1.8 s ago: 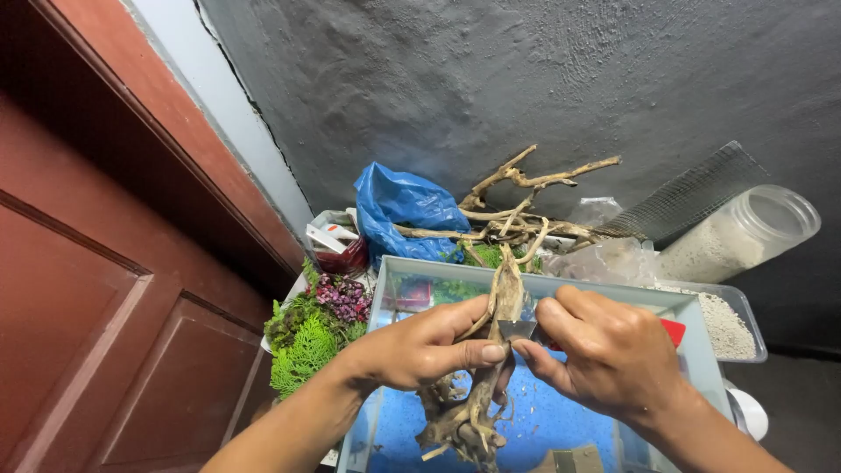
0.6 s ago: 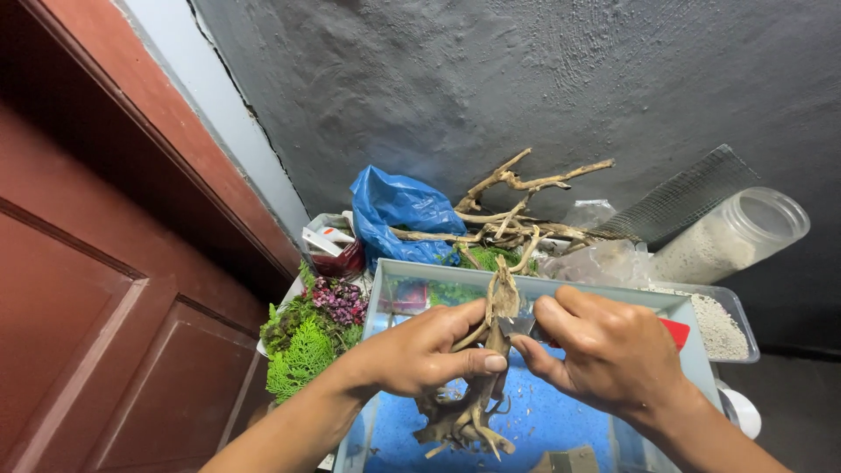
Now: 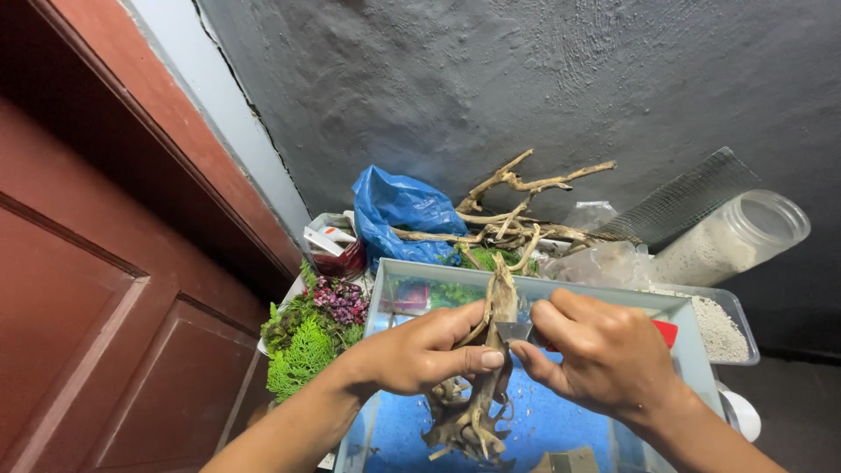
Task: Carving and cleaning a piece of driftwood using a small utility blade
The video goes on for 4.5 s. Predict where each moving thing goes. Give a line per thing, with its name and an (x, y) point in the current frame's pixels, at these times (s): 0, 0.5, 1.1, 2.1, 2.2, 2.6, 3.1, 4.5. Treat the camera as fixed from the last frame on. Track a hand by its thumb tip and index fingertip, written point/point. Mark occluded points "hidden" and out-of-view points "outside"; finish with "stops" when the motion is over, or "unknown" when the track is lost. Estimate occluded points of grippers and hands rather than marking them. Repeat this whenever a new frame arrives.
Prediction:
gnarled driftwood root piece: (489, 368) (487, 369) (487, 367) (487, 340) (485, 334) (486, 331) (517, 335) (514, 317)
red utility knife: (587, 332) (593, 325) (590, 332) (565, 326) (563, 322) (560, 328) (593, 293) (606, 296)
left hand: (502, 360)/(506, 357) (496, 357)/(505, 349) (498, 357)/(502, 349) (487, 322)/(496, 305) (483, 307)/(485, 300) (480, 285)/(473, 277) (494, 350)/(504, 269) (489, 393)/(534, 284)
right hand: (514, 345)/(555, 337) (519, 341)/(563, 334) (518, 345)/(562, 338) (534, 335)/(552, 320) (527, 330)/(552, 313) (511, 344)/(537, 352) (555, 296)/(575, 322) (575, 303)/(566, 311)

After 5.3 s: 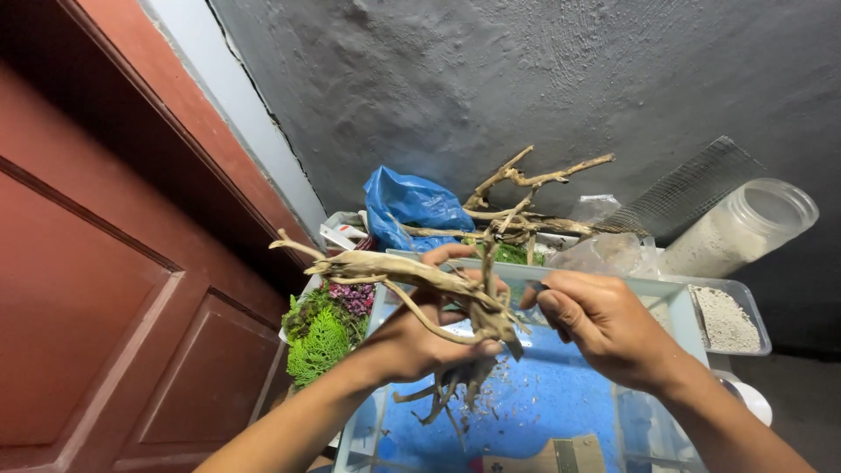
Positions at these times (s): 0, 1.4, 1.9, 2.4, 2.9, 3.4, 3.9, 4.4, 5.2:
gnarled driftwood root piece: (467, 296) (450, 287) (453, 286) (450, 288) (452, 284) (463, 297) (462, 297) (458, 291) (504, 308)
red utility knife: (572, 305) (585, 364) (593, 337) (579, 349) (582, 340) (592, 329) (596, 337) (583, 366) (610, 314)
left hand: (494, 353)/(478, 256) (483, 334)/(461, 267) (485, 338)/(464, 262) (485, 339)/(467, 263) (484, 339)/(466, 260) (485, 347)/(477, 254) (489, 358)/(479, 275) (488, 344)/(470, 268) (497, 344)/(538, 310)
right hand: (546, 297)/(527, 312) (510, 320)/(537, 356) (522, 330)/(552, 340) (514, 324)/(540, 351) (524, 323)/(559, 340) (521, 336)/(552, 345) (520, 349)/(550, 351) (511, 328)/(539, 363) (556, 337)/(533, 328)

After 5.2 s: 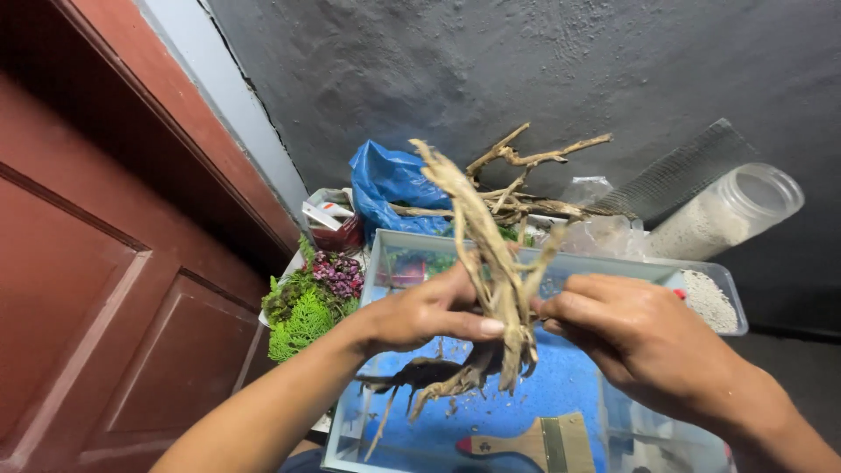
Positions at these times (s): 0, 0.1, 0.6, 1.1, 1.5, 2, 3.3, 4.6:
gnarled driftwood root piece: (506, 296) (524, 300) (544, 302) (462, 283) (467, 298) (481, 341) (423, 226) (467, 279)
red utility knife: (615, 302) (641, 312) (700, 358) (609, 334) (603, 310) (593, 328) (610, 302) (612, 316)
left hand: (500, 334)/(540, 297) (518, 345)/(556, 267) (546, 362)/(571, 281) (523, 346)/(477, 260) (517, 340)/(476, 263) (483, 273)/(522, 337) (390, 190)/(445, 208) (479, 273)/(475, 248)
right hand: (558, 325)/(534, 315) (563, 335)/(582, 339) (618, 358)/(616, 343) (553, 345)/(570, 306) (559, 311)/(555, 280) (549, 325)/(531, 296) (584, 268)/(584, 307) (530, 292)/(560, 312)

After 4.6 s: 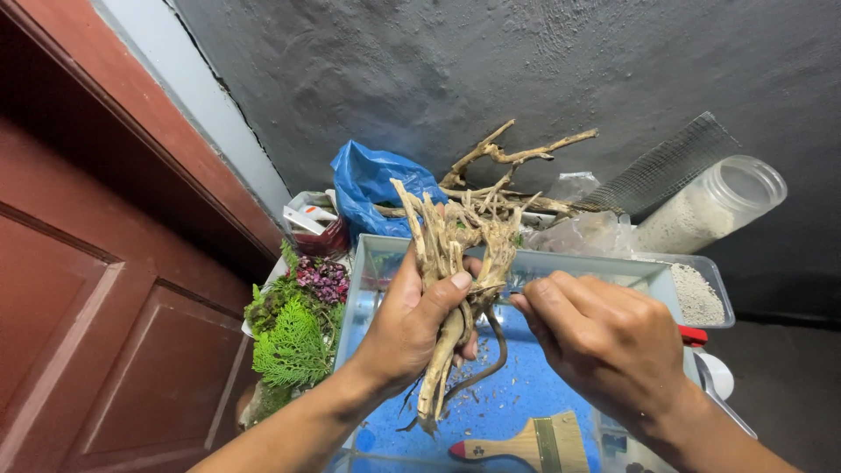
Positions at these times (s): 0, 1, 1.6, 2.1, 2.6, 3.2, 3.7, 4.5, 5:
gnarled driftwood root piece: (453, 282) (458, 266) (465, 261) (465, 240) (441, 261) (446, 303) (428, 339) (472, 380) (475, 377)
red utility knife: (602, 318) (582, 330) (596, 345) (570, 381) (595, 331) (648, 366) (661, 322) (653, 371) (643, 360)
left hand: (465, 277)/(461, 250) (472, 281)/(456, 240) (474, 285)/(416, 207) (497, 304)/(405, 214) (411, 243)/(412, 172) (424, 263)/(490, 235) (427, 274)/(482, 283) (510, 318)/(496, 354) (510, 321)/(496, 369)
right hand: (518, 296)/(549, 315) (519, 292)/(545, 327) (522, 298)/(532, 311) (524, 286)/(524, 330) (560, 289)/(548, 300) (610, 370)/(585, 351) (655, 341)/(642, 340) (567, 383)/(591, 387) (552, 377)/(585, 381)

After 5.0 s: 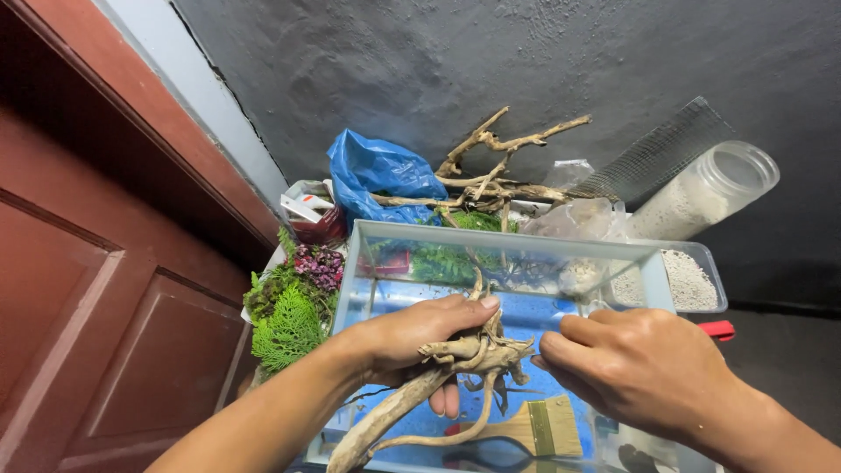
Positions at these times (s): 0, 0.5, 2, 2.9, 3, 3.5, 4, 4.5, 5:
gnarled driftwood root piece: (467, 357) (463, 355) (458, 349) (461, 347) (461, 347) (460, 346) stops
red utility knife: (631, 339) (631, 329) (623, 369) (581, 389) (574, 393) (590, 386) (568, 399) (560, 355) (556, 351)
left hand: (500, 303)/(487, 349) (500, 307)/(490, 344) (491, 292)/(477, 321) (487, 288)/(476, 317) stops
right hand: (543, 357)/(574, 360) (554, 354)/(561, 352) (535, 353)/(567, 365) (518, 346)/(551, 389) (514, 348)/(549, 394) (526, 353)/(553, 376) (510, 348)/(536, 401) (512, 358)/(511, 333) (517, 349)/(511, 332)

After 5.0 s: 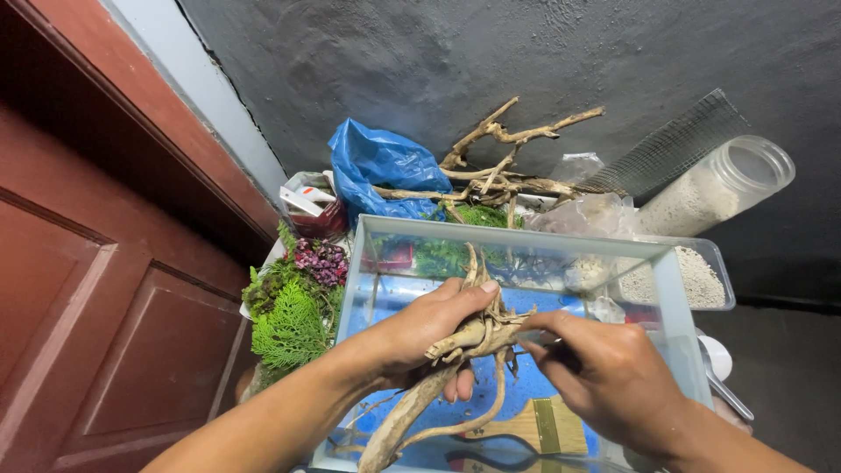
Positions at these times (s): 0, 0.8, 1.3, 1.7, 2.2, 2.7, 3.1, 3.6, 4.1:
red utility knife: (572, 352) (587, 320) (629, 360) (639, 351) (647, 354) (654, 357) (651, 361) (663, 359) (671, 352)
right hand: (530, 349)/(524, 331) (556, 325)/(556, 305) (589, 364)/(571, 342) (548, 362)/(583, 354) (542, 367)/(586, 360) (547, 353)/(586, 335) (548, 366)/(586, 357) (549, 364)/(597, 364) (537, 362)/(595, 359)

